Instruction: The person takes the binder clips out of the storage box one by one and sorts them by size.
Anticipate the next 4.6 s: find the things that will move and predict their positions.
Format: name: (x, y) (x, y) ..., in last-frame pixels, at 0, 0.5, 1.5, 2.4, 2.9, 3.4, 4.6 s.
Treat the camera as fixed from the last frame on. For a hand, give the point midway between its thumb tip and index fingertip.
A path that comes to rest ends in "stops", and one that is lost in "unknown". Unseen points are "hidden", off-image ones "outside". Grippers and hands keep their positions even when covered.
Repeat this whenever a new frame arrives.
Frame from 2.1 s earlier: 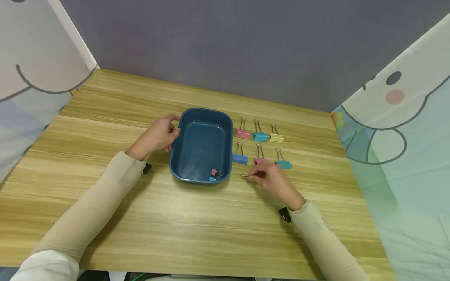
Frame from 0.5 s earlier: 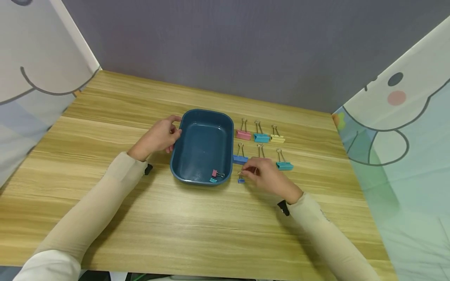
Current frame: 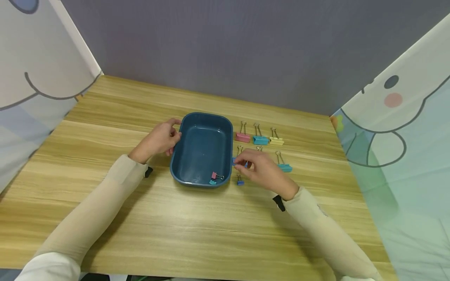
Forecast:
small pink binder clip: (214, 176) (214, 176) hidden (212, 172) (212, 172) (212, 173) (217, 153)
right hand: (234, 168) (220, 171) (208, 179) (208, 171) (208, 170) (207, 176) (209, 152)

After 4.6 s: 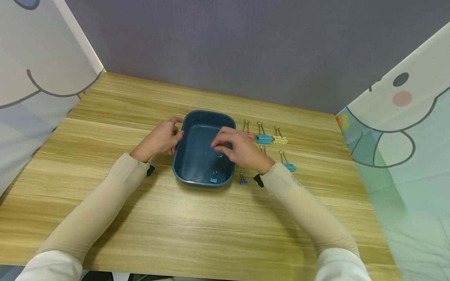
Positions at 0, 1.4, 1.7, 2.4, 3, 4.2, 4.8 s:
small pink binder clip: (219, 152) (258, 166) (268, 169) (268, 184) stops
right hand: (211, 151) (255, 163) (264, 170) (268, 184) (268, 189) stops

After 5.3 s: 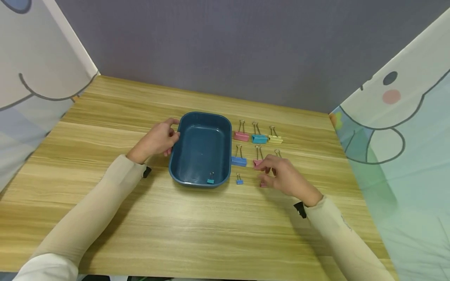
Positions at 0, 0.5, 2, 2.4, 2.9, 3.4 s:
small teal binder clip: (210, 180) (210, 180) (210, 180) (208, 172) stops
right hand: (258, 177) (241, 169) (206, 172) (206, 164) (202, 172) (204, 175)

